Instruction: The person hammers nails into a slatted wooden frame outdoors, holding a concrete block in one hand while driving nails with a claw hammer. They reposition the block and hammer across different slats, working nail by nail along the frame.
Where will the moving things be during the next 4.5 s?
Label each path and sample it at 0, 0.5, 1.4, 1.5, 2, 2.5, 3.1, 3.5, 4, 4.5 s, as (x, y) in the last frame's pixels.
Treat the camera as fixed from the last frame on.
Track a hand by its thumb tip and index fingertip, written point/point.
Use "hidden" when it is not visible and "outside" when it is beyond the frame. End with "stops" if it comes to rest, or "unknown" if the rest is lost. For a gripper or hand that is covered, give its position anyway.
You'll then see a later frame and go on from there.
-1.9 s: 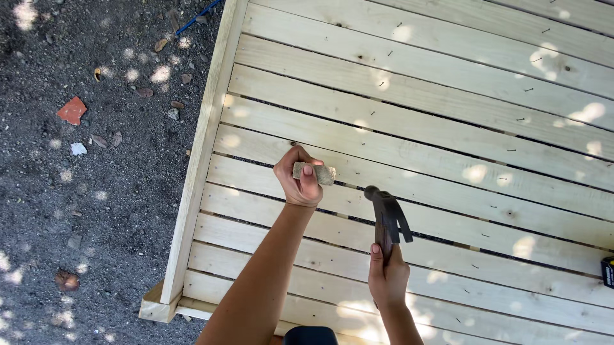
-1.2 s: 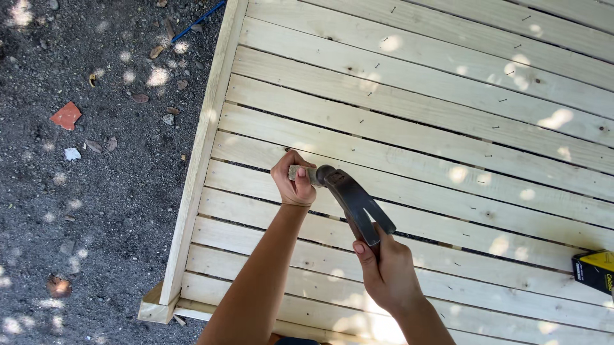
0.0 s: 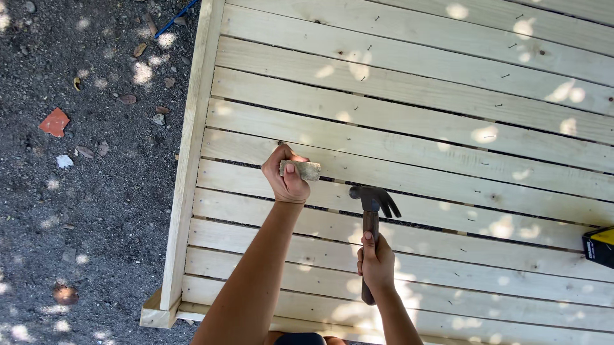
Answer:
pointed wooden wedge block: (304, 171) (303, 175) (301, 167) (300, 164) (303, 160) (306, 154) (316, 141) (317, 141) (311, 159) (308, 165)
claw hammer with dark wooden handle: (370, 228) (377, 137) (352, 172) (353, 176) (359, 223) (365, 228) (354, 229) (361, 225) (370, 235) (364, 237)
left hand: (290, 161)/(298, 166) (289, 164)/(296, 167) (286, 153)/(294, 161) (287, 154)/(293, 160) (291, 145)/(290, 156) (293, 135)/(290, 151) (303, 124)/(298, 139) (303, 125)/(297, 141) (299, 144)/(294, 155) (295, 154)/(294, 160)
right hand: (367, 230)/(361, 245) (376, 130)/(367, 150) (347, 171)/(353, 184) (348, 189)/(357, 195) (347, 232)/(353, 242) (353, 234)/(353, 247) (346, 236)/(351, 245) (348, 241)/(353, 246) (354, 248)/(356, 249) (344, 243)/(348, 244)

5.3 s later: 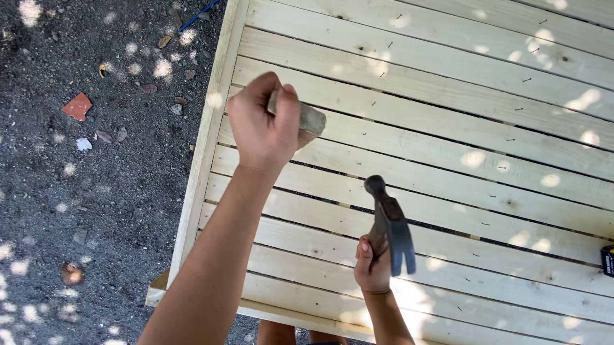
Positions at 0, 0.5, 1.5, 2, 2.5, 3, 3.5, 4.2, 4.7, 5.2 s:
pointed wooden wedge block: (306, 122) (247, 224) (321, 128) (316, 117) (340, 111) (343, 113) (340, 116) (348, 120) (335, 121) (332, 124)
claw hammer with dark wooden handle: (385, 228) (388, 222) (375, 229) (391, 216) (406, 128) (406, 148) (414, 159) (424, 203) (395, 209) (392, 210)
left hand: (289, 95)/(280, 115) (310, 172)/(288, 190) (284, 105)/(295, 114) (288, 91)/(298, 108) (319, 88)/(319, 104) (330, 91)/(330, 106) (325, 95)/(325, 111) (334, 98)/(330, 112) (321, 102)/(324, 115) (310, 103)/(316, 117)
right hand: (359, 233)/(362, 241) (376, 232)/(374, 237) (369, 224)/(364, 240) (383, 223)/(376, 231) (399, 158)/(413, 164) (411, 174)/(418, 182) (412, 186)/(417, 191) (425, 204)/(408, 219) (385, 212)/(385, 227) (382, 216)/(387, 223)

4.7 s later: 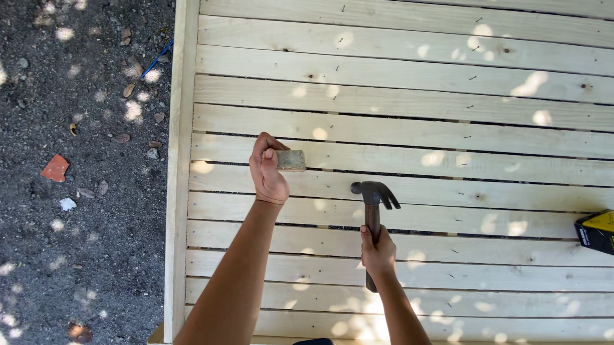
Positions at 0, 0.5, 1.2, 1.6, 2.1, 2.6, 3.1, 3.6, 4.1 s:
pointed wooden wedge block: (289, 160) (287, 163) (285, 163) (283, 165) (286, 163) (287, 163) (301, 161) stops
claw hammer with dark wooden handle: (372, 220) (370, 221) (364, 222) (350, 224) (362, 219) (346, 191) (361, 190) (370, 195) (369, 217)
left hand: (270, 149)/(280, 154) (258, 153)/(273, 156) (259, 154)/(275, 156) (256, 156)/(271, 159) (260, 153)/(275, 156) (264, 148)/(275, 156) (283, 146)/(289, 153) (283, 147)/(288, 154) (279, 151)/(286, 155)
right hand: (363, 225)/(366, 238) (360, 229)/(368, 234) (355, 229)/(360, 239) (342, 233)/(348, 241) (354, 224)/(358, 236) (352, 219)/(357, 202) (357, 216)/(369, 223) (360, 221)/(375, 216) (362, 228)/(363, 240)

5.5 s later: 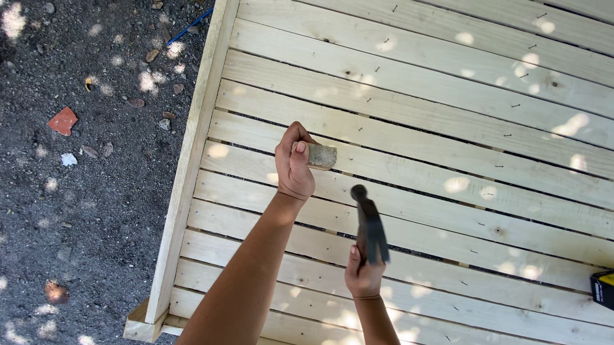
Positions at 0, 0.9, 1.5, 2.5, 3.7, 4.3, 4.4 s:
pointed wooden wedge block: (319, 156) (311, 114) (298, 104) (321, 123) (328, 129) stops
claw hammer with dark wooden handle: (368, 235) (370, 234) (424, 173) (396, 170) (372, 196) (360, 189) (366, 180)
left hand: (300, 142)/(307, 148) (278, 91)/(288, 108) (258, 74)/(271, 95) (299, 105)/(309, 113) (311, 113)/(319, 123) stops
right hand: (351, 233)/(358, 235) (364, 235)/(359, 250) (418, 188)/(407, 198) (382, 192)/(394, 186) (362, 212)/(367, 215) (356, 196)/(362, 200) (359, 193)/(364, 201)

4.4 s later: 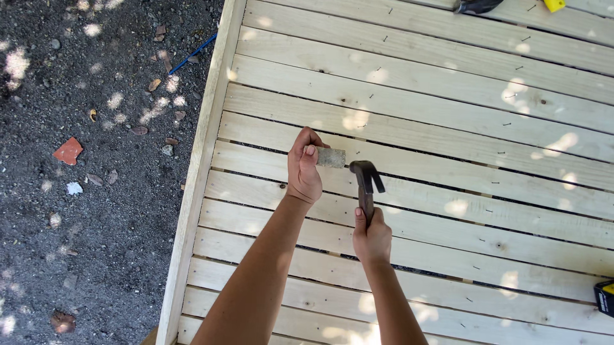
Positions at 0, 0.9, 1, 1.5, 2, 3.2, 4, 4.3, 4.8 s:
pointed wooden wedge block: (329, 157) (318, 152) (320, 152) (312, 124) (319, 114) (338, 103) (334, 110) stops
claw hammer with dark wooden handle: (366, 199) (371, 207) (357, 216) (366, 220) (368, 221) (416, 133) (420, 147) (391, 182) (383, 180)
left hand: (312, 143)/(319, 149) (293, 136)/(307, 143) (296, 137)/(310, 144) (274, 103)/(297, 115) (289, 93)/(302, 108) (318, 84)/(320, 103) (313, 91)/(318, 106) stops
right hand: (360, 212)/(365, 220) (363, 219)/(367, 225) (353, 226)/(361, 231) (359, 224)/(360, 233) (362, 224)/(362, 235) (403, 151)/(402, 148) (412, 170)/(409, 180) (377, 193)/(381, 189) (361, 186)/(365, 197)

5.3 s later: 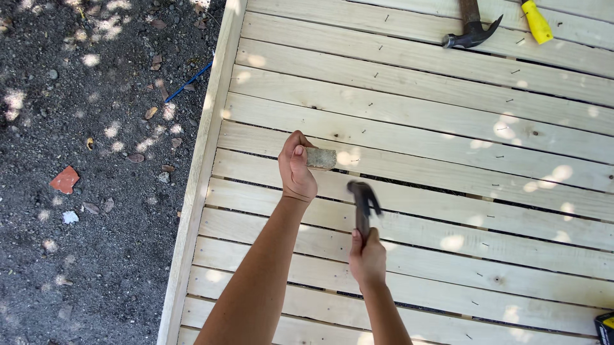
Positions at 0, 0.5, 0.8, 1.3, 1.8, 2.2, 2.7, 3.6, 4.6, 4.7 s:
pointed wooden wedge block: (319, 158) (313, 164) (310, 171) outside outside outside (49, 268) (252, 54) (304, 19) (303, 38)
claw hammer with dark wooden handle: (363, 215) (361, 216) (388, 253) outside outside outside outside (207, 196) (226, 187) (233, 197)
left hand: (297, 145)/(305, 154) (291, 136)/(306, 149) (269, 153)/(302, 153) outside/(173, 308) outside outside outside/(13, 178) outside outside/(323, 2) (318, 16)/(322, 12)
right hand: (355, 225)/(363, 235) (350, 212)/(358, 226) (384, 231)/(376, 256) outside outside outside outside/(104, 342) (217, 162)/(218, 163) (205, 179)/(199, 186) (217, 184)/(208, 201)

